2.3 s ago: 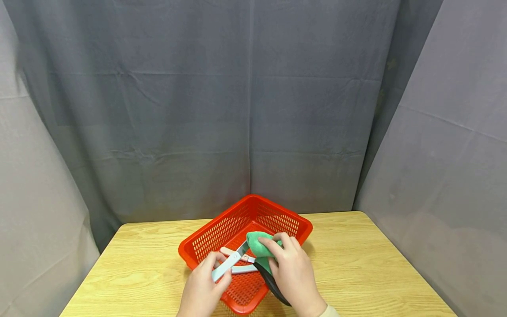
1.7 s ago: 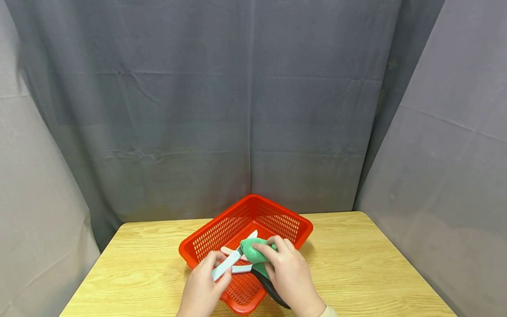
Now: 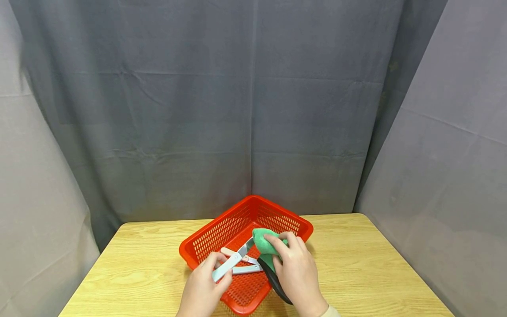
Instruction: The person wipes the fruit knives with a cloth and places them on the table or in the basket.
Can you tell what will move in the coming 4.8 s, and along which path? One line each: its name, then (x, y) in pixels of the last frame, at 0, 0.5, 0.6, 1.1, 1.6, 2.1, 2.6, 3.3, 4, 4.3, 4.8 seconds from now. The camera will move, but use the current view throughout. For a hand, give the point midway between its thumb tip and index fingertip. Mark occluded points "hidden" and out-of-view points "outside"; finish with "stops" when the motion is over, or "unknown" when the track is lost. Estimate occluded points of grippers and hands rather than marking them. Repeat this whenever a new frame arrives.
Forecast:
green and black cloth: hidden (260, 260) (260, 260) (261, 259) (264, 257) (266, 256) (269, 252) (260, 259) (263, 257) (265, 256) (271, 251)

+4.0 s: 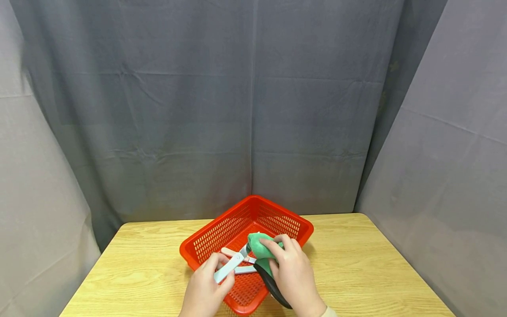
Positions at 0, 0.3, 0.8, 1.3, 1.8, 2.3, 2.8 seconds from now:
green and black cloth: (264, 257) (266, 256) (272, 250) (271, 250) (272, 249) (276, 248) (276, 247)
right hand: (272, 246) (275, 244) (281, 241) (281, 240) (282, 239) (286, 237) (287, 237)

